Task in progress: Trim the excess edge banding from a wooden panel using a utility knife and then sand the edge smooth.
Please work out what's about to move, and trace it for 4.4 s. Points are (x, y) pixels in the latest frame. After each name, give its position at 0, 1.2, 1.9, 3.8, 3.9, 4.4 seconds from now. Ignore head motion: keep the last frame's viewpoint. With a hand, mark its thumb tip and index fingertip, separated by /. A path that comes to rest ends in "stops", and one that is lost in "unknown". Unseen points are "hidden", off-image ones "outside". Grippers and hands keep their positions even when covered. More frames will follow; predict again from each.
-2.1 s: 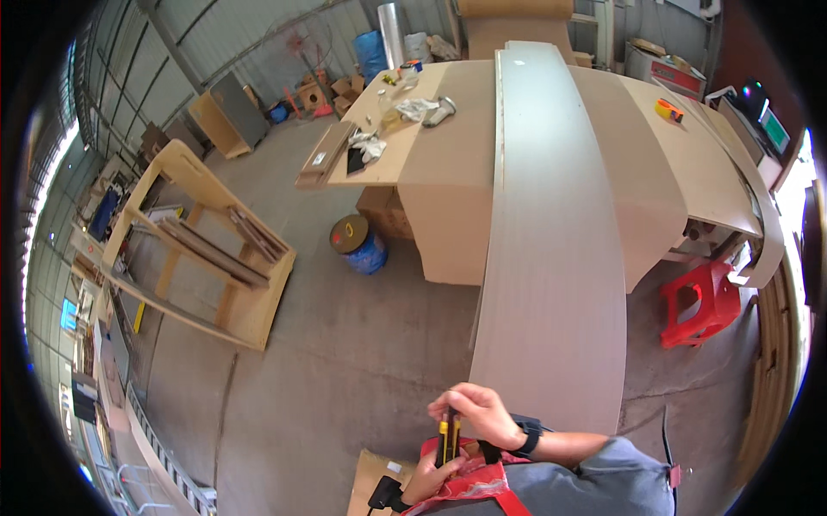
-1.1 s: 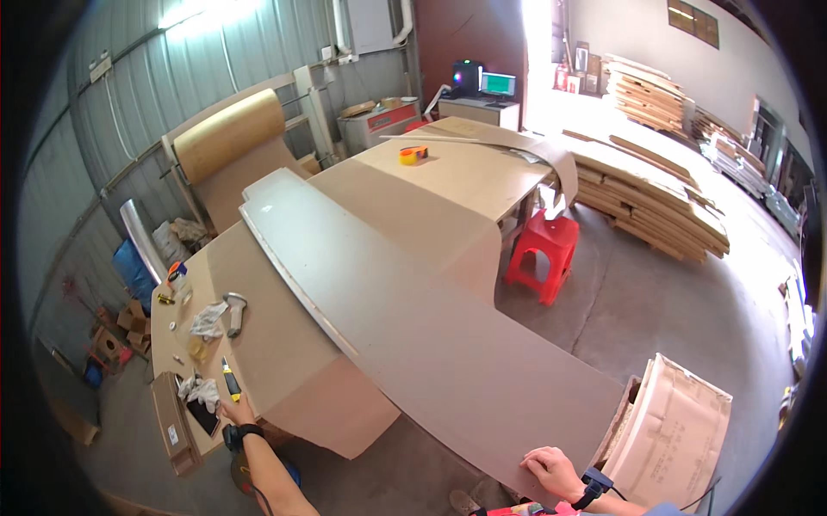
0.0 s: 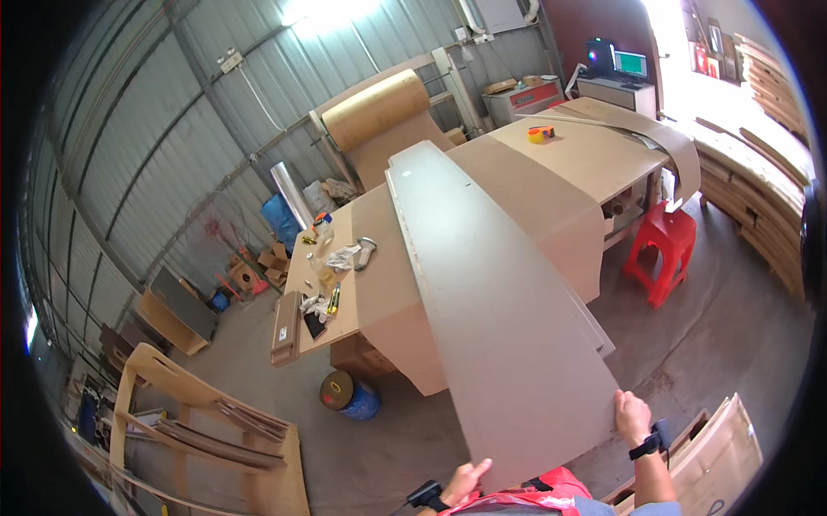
long gray wood-grain panel: (488, 284) (507, 243) (501, 268) (509, 280) stops
left hand: (490, 460)/(492, 469) (622, 448)/(611, 427) (617, 455)/(610, 441) (474, 442)/(486, 453) (479, 444)/(492, 455) (509, 443)/(517, 451)
right hand: (619, 394)/(624, 405) (554, 421)/(530, 428) (560, 426)/(537, 432) (623, 402)/(621, 410) (626, 398)/(625, 407) (641, 382)/(642, 389)

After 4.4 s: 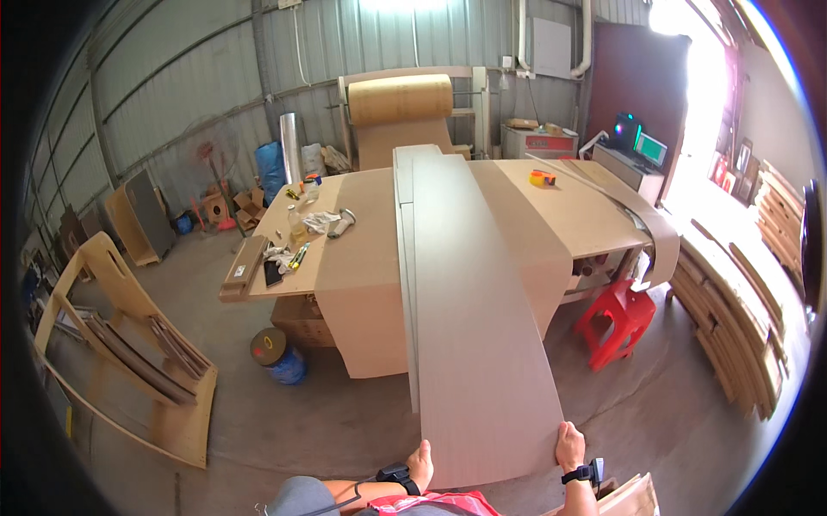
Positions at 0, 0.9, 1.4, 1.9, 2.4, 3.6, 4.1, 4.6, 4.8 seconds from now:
long gray wood-grain panel: (470, 290) (461, 270) (441, 232) (444, 248) (454, 277) (449, 248) stops
left hand: (427, 442)/(431, 454) (437, 431)/(438, 432) (414, 361)/(417, 372) (396, 326)/(394, 329) (422, 357)/(405, 354) (370, 290)/(364, 285) (345, 249)/(326, 235) (342, 241)/(331, 236) (338, 245)/(327, 243)
right hand: (564, 423)/(564, 431) (569, 389)/(568, 398) (535, 329)/(537, 340) (545, 320)/(543, 324) (534, 349)/(534, 345) (539, 351)/(539, 351) (547, 360)/(551, 360) (550, 370)/(553, 371) (549, 368)/(551, 370)

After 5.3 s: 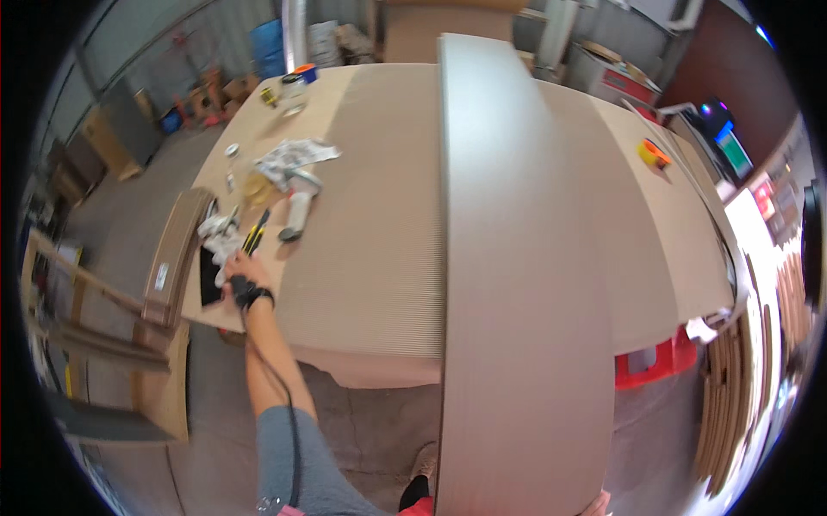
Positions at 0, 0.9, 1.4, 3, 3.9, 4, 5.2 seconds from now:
yellow and black utility knife: (255, 236) (504, 507) outside (662, 381) (584, 162) (583, 164) (646, 453)
left hand: (262, 250)/(245, 249) (465, 512)/(470, 498) outside (537, 502)/(511, 501) (595, 486)/(554, 495) (594, 486)/(555, 494) (589, 504)/(586, 491)
right hand: (597, 497)/(603, 488) (596, 491)/(594, 482) outside (643, 361)/(633, 369) (575, 161)/(571, 161) (576, 163)/(572, 163) (625, 452)/(626, 449)

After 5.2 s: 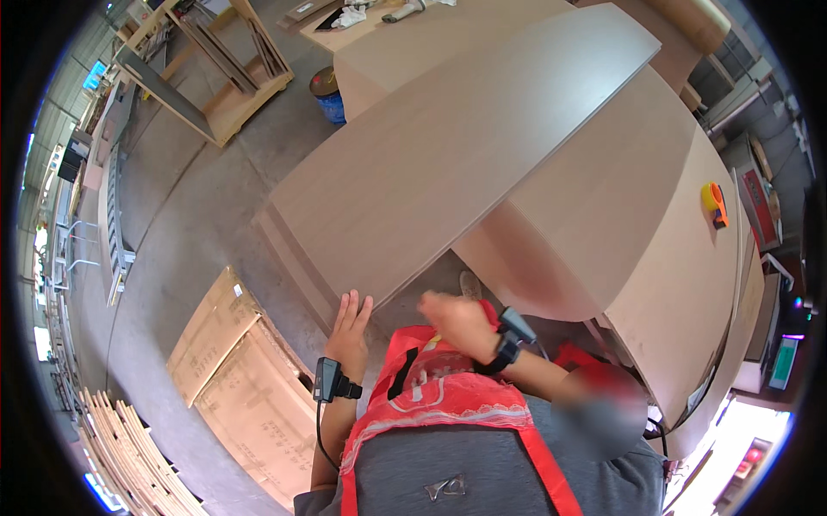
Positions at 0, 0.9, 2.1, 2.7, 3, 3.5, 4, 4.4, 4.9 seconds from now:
yellow and black utility knife: (437, 333) (427, 286) (477, 303) (534, 184) (495, 221) (508, 200) (519, 193) (413, 284) (418, 278)
left hand: (356, 324)/(367, 298) (353, 322)/(361, 309) (386, 331)/(392, 335) (363, 328)/(352, 294) (363, 326)/(353, 294) (362, 325)/(353, 294) (361, 325)/(352, 293) (362, 322)/(353, 292) (359, 362)/(352, 345)
right hand: (428, 312)/(431, 310) (433, 287)/(433, 283) (472, 276)/(455, 302) (529, 178)/(533, 193) (490, 216)/(496, 226) (503, 195)/(508, 208) (513, 189)/(515, 206) (405, 284)/(420, 289) (412, 275)/(426, 286)

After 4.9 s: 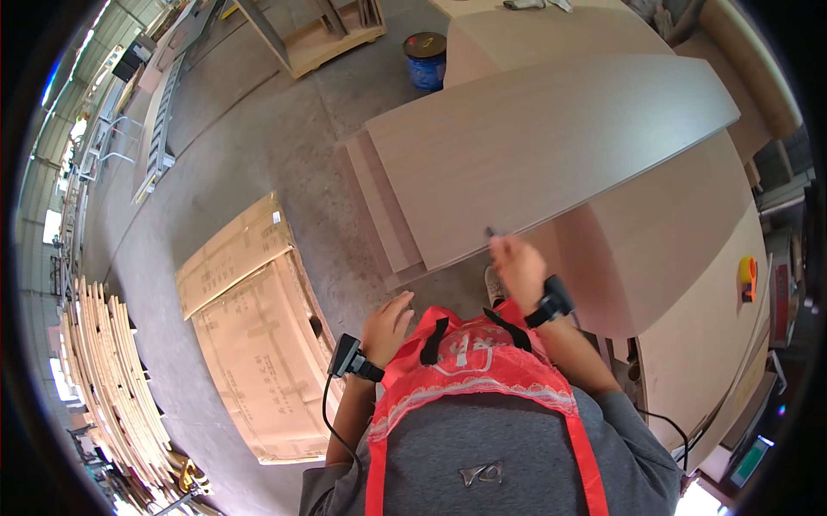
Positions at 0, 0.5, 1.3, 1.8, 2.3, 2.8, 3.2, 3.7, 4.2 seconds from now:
yellow and black utility knife: (498, 245) (495, 242) (438, 318) (518, 288) (556, 273) (596, 240) (631, 218) (622, 224) (624, 223)
left hand: (411, 313)/(410, 294) (390, 336)/(392, 322) (427, 314)/(422, 312) (427, 286)/(424, 278) (452, 266)/(460, 233) (466, 258)/(491, 234) (492, 256)/(517, 223) (504, 246)/(516, 215) (531, 237)/(512, 192)
right hand: (495, 240)/(502, 256) (491, 239)/(496, 258) (431, 307)/(438, 314) (516, 257)/(507, 272) (548, 255)/(548, 257) (593, 217)/(590, 223) (634, 196)/(630, 199) (623, 201)/(621, 202) (625, 201)/(623, 201)

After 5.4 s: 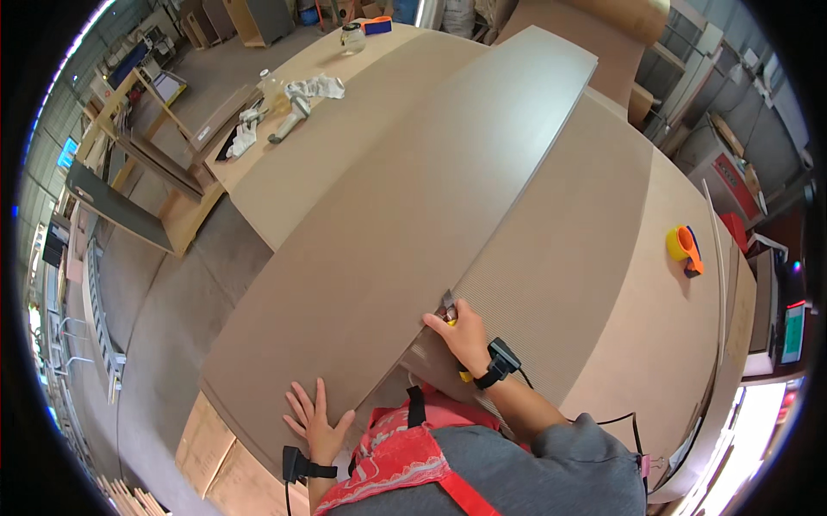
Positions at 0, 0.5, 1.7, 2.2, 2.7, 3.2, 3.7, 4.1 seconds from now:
yellow and black utility knife: (455, 329) (478, 299) (574, 130) (574, 122) (568, 135) (565, 153) (546, 189) (505, 258)
left hand: (356, 416)/(317, 381) (357, 416)/(318, 381) (428, 337)/(424, 299) (427, 347)/(425, 308) (425, 344)/(421, 302) (427, 341)/(422, 302) (430, 330)/(426, 291) (430, 320)/(419, 280)
right hand: (429, 316)/(451, 316) (460, 273)/(469, 286) (572, 122)/(573, 139) (570, 113)/(576, 123) (562, 126)/(566, 141) (550, 137)/(554, 155) (529, 171)/(533, 194) (483, 240)/(489, 258)

